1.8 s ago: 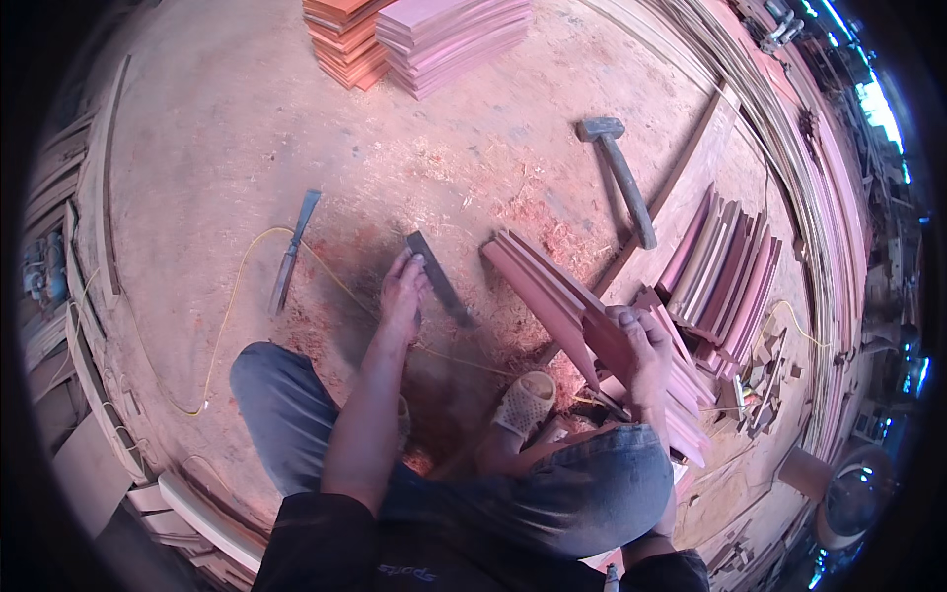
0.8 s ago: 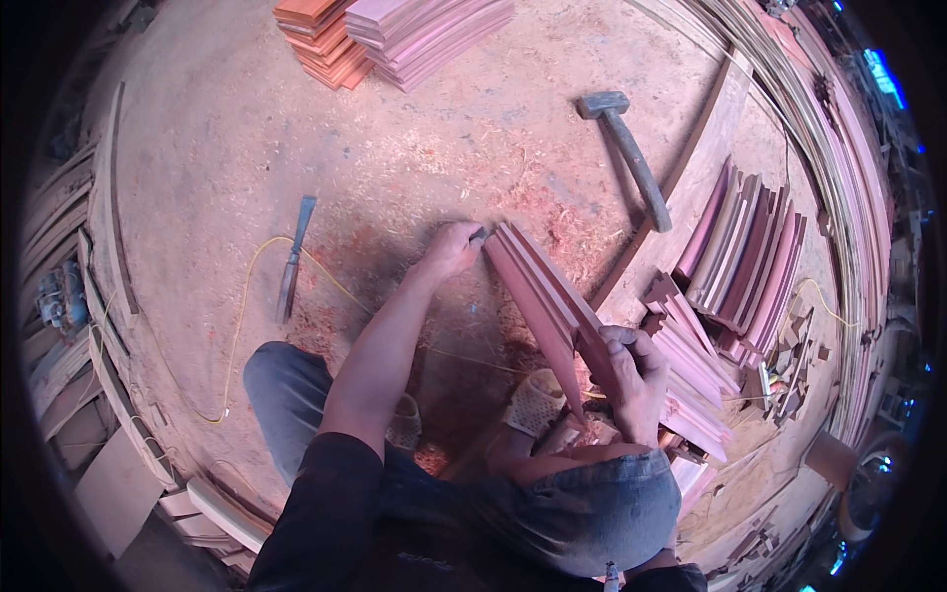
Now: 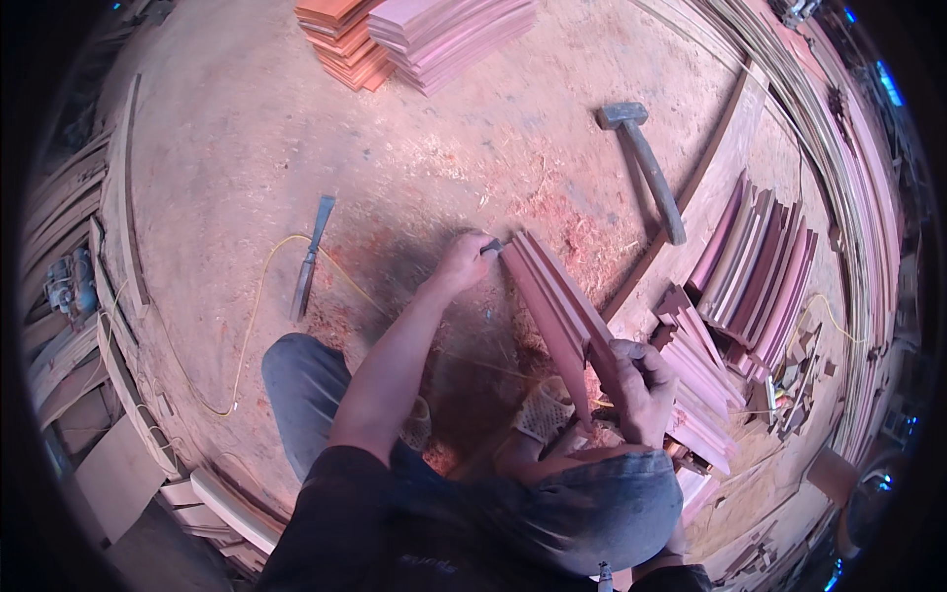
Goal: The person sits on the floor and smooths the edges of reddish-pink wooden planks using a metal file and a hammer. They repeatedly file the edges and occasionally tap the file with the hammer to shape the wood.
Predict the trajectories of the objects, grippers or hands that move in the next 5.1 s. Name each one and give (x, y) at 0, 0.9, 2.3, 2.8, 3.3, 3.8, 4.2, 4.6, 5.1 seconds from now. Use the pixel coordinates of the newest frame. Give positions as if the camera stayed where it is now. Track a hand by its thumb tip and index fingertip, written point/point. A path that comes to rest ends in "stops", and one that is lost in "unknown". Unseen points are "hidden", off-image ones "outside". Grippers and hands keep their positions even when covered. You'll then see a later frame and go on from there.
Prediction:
flat metal file blade: (488, 247) (464, 272) (489, 255) (475, 268) (472, 267) (463, 279) (461, 272) (460, 265) (458, 257)
left hand: (497, 254)/(496, 249) (511, 252)/(512, 249) (492, 260)/(495, 259) (502, 246)/(505, 239) (503, 245)/(506, 241) (508, 259)/(512, 251) (570, 389)/(577, 378) (560, 369)/(561, 362) (503, 236)/(505, 237)

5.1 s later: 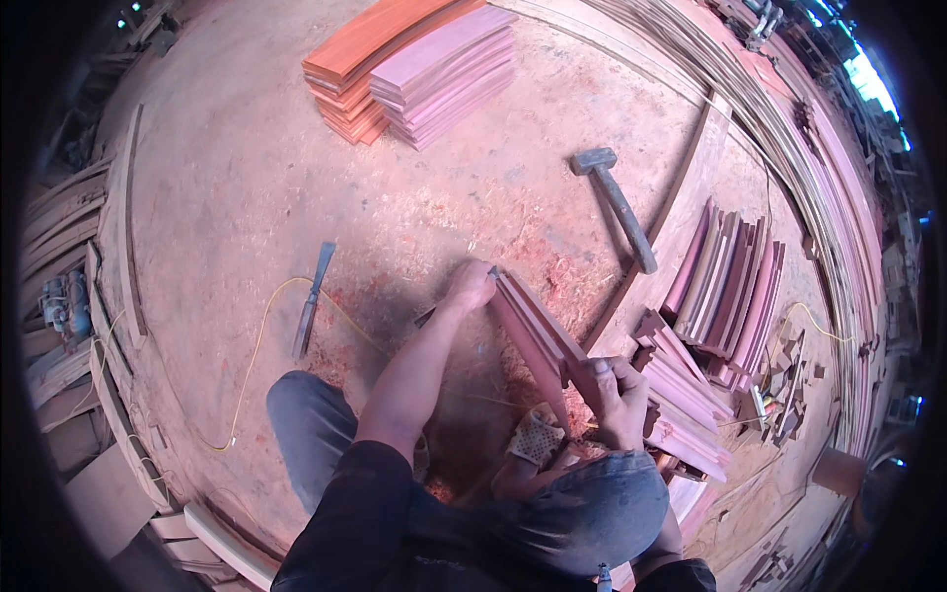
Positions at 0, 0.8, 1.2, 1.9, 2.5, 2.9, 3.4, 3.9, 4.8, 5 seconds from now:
flat metal file blade: (450, 299) (484, 302) (451, 320) (438, 352) (424, 360) (527, 381) (568, 382) (532, 340) (476, 275) (453, 320)
reddish-pink molded plank with pointed end: (543, 340) (548, 344) (547, 345) (561, 349) (575, 353) (575, 359) (573, 357) (572, 359) (568, 357) (582, 352)
left hand: (490, 278)/(491, 280) (496, 310)/(492, 312) (500, 287)/(500, 282) (426, 320)/(427, 319) (438, 375)/(447, 362) (535, 382)/(534, 376) (576, 383)/(572, 383) (542, 341)/(536, 340) (490, 271)/(482, 271) (472, 280)/(474, 290)
right hand: (597, 363)/(586, 369) (606, 359)/(588, 366) (598, 363)/(583, 370) (630, 381)/(621, 374) (639, 374)/(627, 377) (625, 383)/(618, 386) (626, 385)/(619, 387) (630, 386)/(621, 399) (641, 388)/(623, 397) (661, 390)/(629, 388)

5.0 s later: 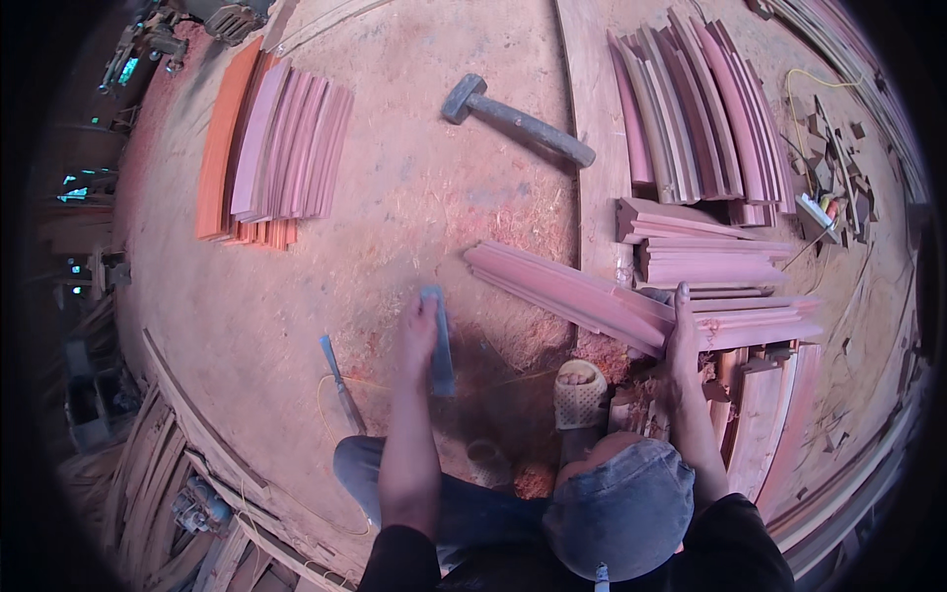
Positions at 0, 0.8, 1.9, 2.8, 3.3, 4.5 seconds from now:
flat metal file blade: (440, 340) (442, 248) (461, 332) (467, 326) (443, 293) (457, 281)
reddish-pink molded plank with pointed end: (570, 296) (560, 302) (525, 197) (552, 300) stops
left hand: (431, 295)/(441, 301) (449, 241)/(439, 241) (458, 359)/(464, 357) (451, 322)/(458, 306) (444, 283)/(445, 267) (466, 289)/(466, 265)
right hand: (681, 285)/(647, 300) (641, 323)/(636, 312) (546, 187)/(553, 149) (653, 302)/(627, 290) (632, 290)/(610, 289) (646, 271)/(613, 286)

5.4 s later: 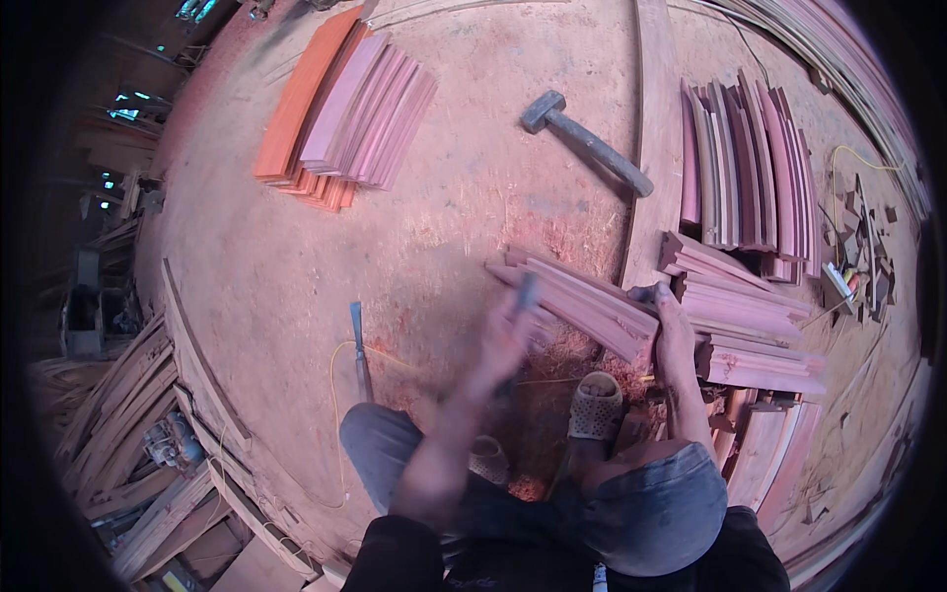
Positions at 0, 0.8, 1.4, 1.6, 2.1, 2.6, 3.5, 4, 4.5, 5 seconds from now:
flat metal file blade: (524, 299) (497, 279) (530, 271) (543, 268) (529, 268) (516, 269) (517, 282) (518, 289) (473, 286) (473, 311)
reddish-pink molded plank with pointed end: (580, 306) (589, 305) (593, 295) (595, 296) (583, 293) (591, 306) (568, 302) (572, 307) (568, 309) (559, 312)
left hand: (531, 313)/(538, 299) (505, 288)/(507, 267) (658, 364)/(665, 329) (554, 274)/(560, 263) (637, 349)/(643, 322) (523, 275)/(524, 260) (609, 384)/(617, 342) (525, 301)/(529, 285) (476, 287)/(481, 282) (528, 319)/(528, 307)
right hand: (661, 286)/(632, 300) (677, 281)/(652, 292) (696, 280)/(663, 289) (699, 281)/(657, 294) (696, 290)/(654, 301) (682, 289)/(644, 303) (648, 277)/(611, 298) (646, 277)/(611, 298) (640, 284)/(616, 304) (628, 300)/(604, 316)

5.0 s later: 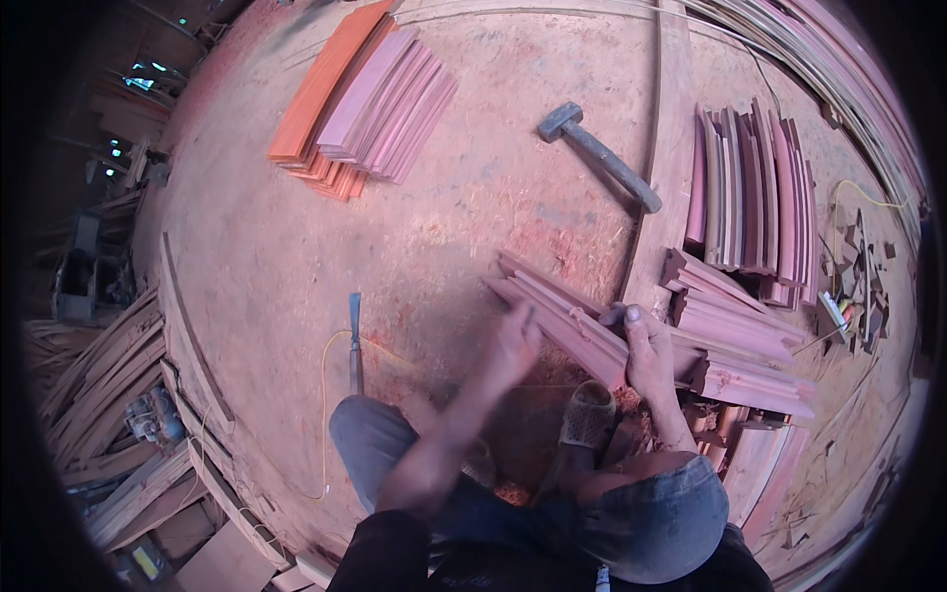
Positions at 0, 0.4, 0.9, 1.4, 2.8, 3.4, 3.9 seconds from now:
flat metal file blade: (474, 311) (473, 334) (469, 338) (464, 342) (628, 289) (636, 285) (636, 283)
reddish-pink molded plank with pointed end: (562, 317) (567, 320) (563, 320) (466, 285) (428, 329) stops
left hand: (530, 323)/(531, 311) (489, 302)/(494, 302) (546, 343)/(550, 326) (430, 313)/(433, 305) (612, 326)/(608, 324) (625, 320)/(618, 317) (616, 314)/(610, 314)
right hand: (632, 309)/(607, 324) (631, 308)/(608, 320) (620, 314)/(600, 329) (518, 310)/(506, 311) (628, 332)/(639, 275) (631, 335)/(651, 268) (634, 336)/(651, 273)

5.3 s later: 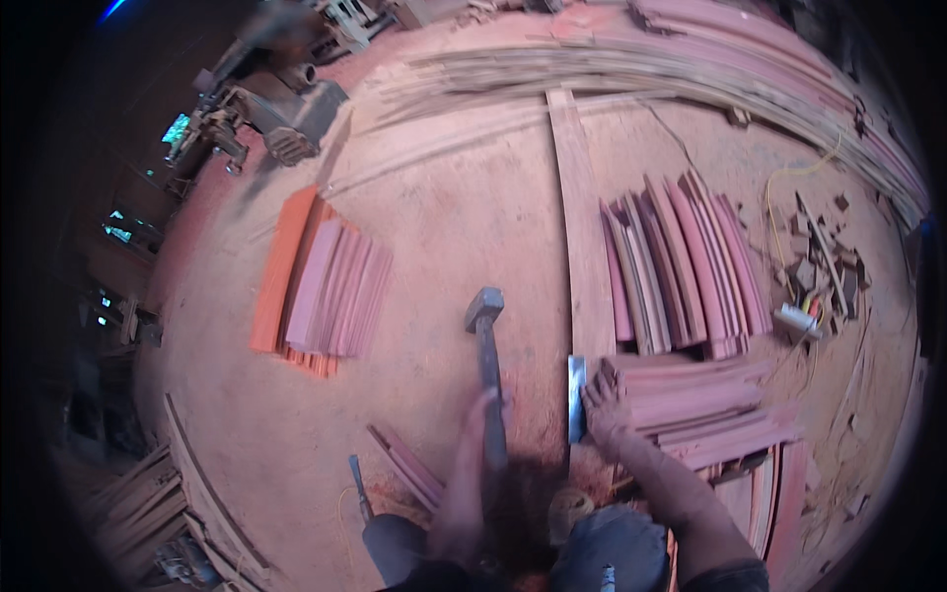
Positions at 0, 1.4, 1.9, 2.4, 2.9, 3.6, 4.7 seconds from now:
gray hammer: (488, 363) (542, 456) (549, 450) (557, 449) (565, 416) stops
left hand: (494, 381)/(503, 377) (556, 458)/(536, 433) (555, 422)/(553, 420) (565, 451)/(549, 429) (573, 422)/(550, 399) stops

